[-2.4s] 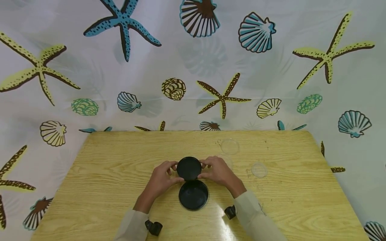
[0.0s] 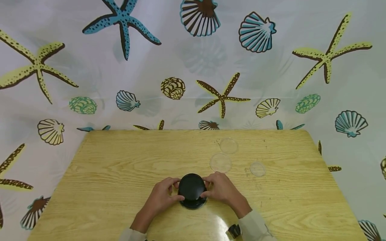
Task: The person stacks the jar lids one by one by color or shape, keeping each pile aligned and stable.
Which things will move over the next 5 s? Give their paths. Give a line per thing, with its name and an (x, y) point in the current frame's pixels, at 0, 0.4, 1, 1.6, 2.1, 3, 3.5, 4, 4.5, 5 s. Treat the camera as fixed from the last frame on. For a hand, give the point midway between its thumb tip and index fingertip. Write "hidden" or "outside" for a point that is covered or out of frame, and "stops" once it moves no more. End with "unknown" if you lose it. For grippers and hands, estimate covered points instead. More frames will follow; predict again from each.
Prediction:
left hand: (175, 182) (175, 184) (175, 187) (175, 188) (175, 187) (175, 188) (175, 187) (176, 184) (177, 178) (180, 174)

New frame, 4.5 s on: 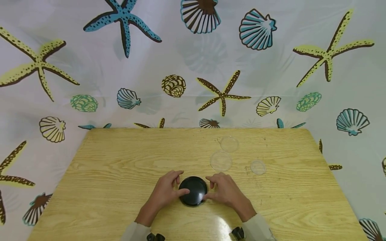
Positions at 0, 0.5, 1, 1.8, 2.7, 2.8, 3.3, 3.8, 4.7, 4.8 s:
left hand: (177, 175) (180, 172) (184, 168) (188, 164) (194, 159) (195, 158) (196, 155) (198, 154) stops
right hand: (193, 181) (196, 177) (202, 170) (208, 164) (214, 160) (214, 159) (216, 157) stops

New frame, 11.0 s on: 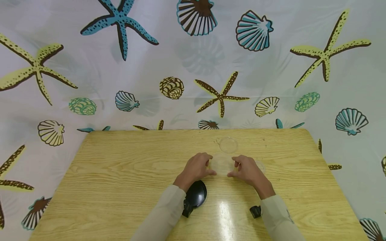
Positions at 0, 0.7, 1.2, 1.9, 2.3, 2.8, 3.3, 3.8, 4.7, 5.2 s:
large clear jar lid: (223, 165) (224, 168) (224, 171) (224, 175) (225, 178) (225, 182) (225, 185) (226, 187) (226, 190) (226, 190)
left hand: (203, 162) (203, 164) (203, 167) (204, 170) (204, 173) (204, 177) (202, 183) (202, 186) stops
right hand: (216, 161) (217, 164) (217, 167) (218, 171) (218, 174) (218, 180) (219, 184) (219, 186) (221, 191) (220, 190)

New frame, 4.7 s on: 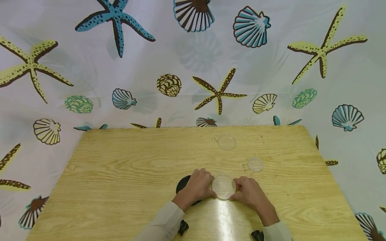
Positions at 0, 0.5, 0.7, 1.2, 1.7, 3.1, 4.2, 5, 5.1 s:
left hand: (201, 185) (201, 184) (201, 185) (201, 183) (203, 179) (205, 165) (203, 156) (204, 150) (204, 150)
right hand: (219, 188) (219, 187) (218, 187) (219, 188) (218, 186) (221, 173) (224, 161) (225, 153) (224, 152)

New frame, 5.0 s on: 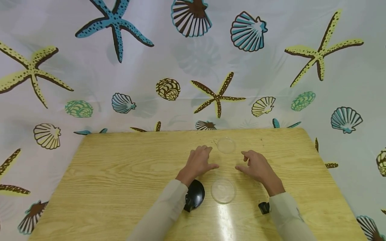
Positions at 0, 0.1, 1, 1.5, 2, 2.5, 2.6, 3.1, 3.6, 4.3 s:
left hand: (203, 153) (203, 153) (202, 151) (203, 149) (204, 148) (204, 148) (203, 148) (205, 146) stops
right hand: (225, 155) (224, 155) (221, 151) (222, 148) (222, 144) (222, 144) (222, 144) (222, 145) (222, 148) (220, 149)

